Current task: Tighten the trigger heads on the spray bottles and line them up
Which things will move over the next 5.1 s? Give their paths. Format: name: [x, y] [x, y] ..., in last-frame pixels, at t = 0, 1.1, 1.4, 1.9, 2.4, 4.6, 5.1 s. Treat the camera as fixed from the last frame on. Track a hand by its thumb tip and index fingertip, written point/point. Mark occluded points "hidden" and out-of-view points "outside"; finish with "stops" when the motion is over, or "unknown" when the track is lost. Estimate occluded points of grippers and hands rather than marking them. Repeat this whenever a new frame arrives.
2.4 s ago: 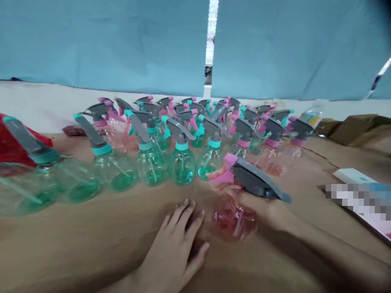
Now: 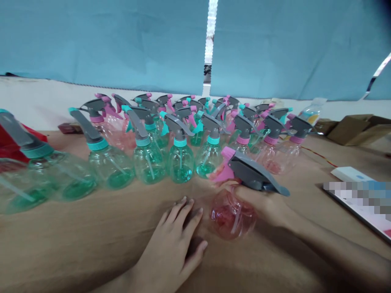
pink spray bottle with grey trigger head: [236, 203] [234, 202] [233, 203] [232, 203] [234, 204] [286, 152] [288, 153]
left hand: [203, 242]/[204, 213] [202, 241]/[203, 212] [202, 243]/[203, 213] [202, 242]/[203, 213] [201, 241]/[203, 212] [282, 216]/[286, 197] [276, 216]/[286, 197]
right hand: [228, 188]/[224, 190] [223, 186]/[232, 192] [226, 187]/[231, 190] [226, 188]/[231, 191] [230, 183]/[229, 188] [314, 137]/[307, 135] unknown

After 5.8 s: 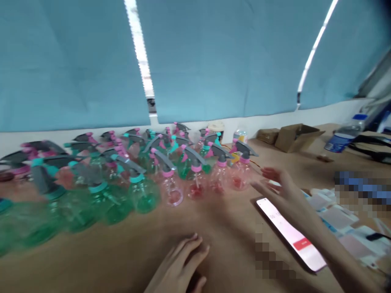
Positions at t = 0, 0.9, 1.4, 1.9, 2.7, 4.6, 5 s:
green spray bottle with grey trigger head: outside outside outside outside outside hidden [133, 265]
left hand: [194, 277]/[206, 252] outside outside outside outside unknown
right hand: [252, 180]/[262, 170] outside outside outside outside/[31, 272] outside/[169, 238] [174, 292]/[170, 237]

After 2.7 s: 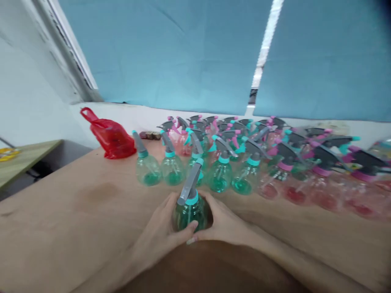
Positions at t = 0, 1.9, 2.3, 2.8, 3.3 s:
green spray bottle with grey trigger head: [191, 209] hidden [294, 226] stops
right hand: [193, 245]/[192, 191] [295, 268]/[273, 217] [296, 266]/[274, 217] stops

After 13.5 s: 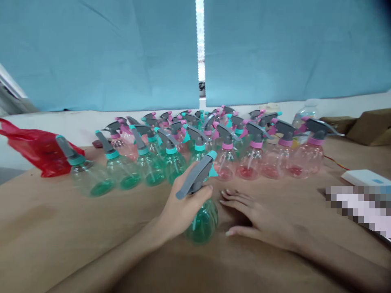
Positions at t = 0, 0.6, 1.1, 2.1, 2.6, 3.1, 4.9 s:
green spray bottle with grey trigger head: [199, 209] [61, 238] [58, 217] [54, 188] stops
green spray bottle with grey trigger head: [89, 173] [89, 173] [82, 182] [81, 189] [69, 232] [135, 221] [121, 232]
left hand: [207, 187]/[208, 187] [53, 207]/[62, 197] unknown
right hand: [231, 235]/[222, 201] [106, 210]/[112, 195] [64, 190]/[88, 169] [47, 195]/[85, 178] [20, 255]/[79, 207] [100, 251]/[144, 203] [105, 239]/[108, 208]

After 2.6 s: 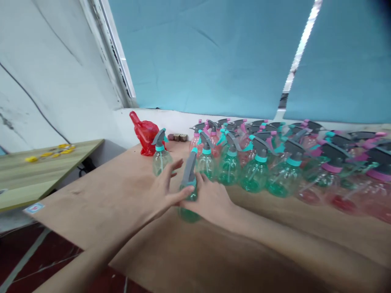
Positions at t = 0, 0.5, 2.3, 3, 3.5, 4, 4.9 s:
green spray bottle with grey trigger head: [190, 195] [250, 205] [238, 210] [296, 233] [383, 239] [377, 235] [384, 231]
left hand: [192, 186]/[183, 161] [270, 187]/[268, 170] [167, 162]/[158, 155] [309, 277]/[281, 220] outside/[323, 221] [329, 279]/[313, 222] [328, 268]/[308, 223]
right hand: [176, 200]/[192, 179] [234, 218]/[244, 192] [235, 211]/[226, 187] [310, 236]/[293, 182] [364, 210]/[345, 189] [368, 210]/[356, 206] [363, 201]/[346, 186]

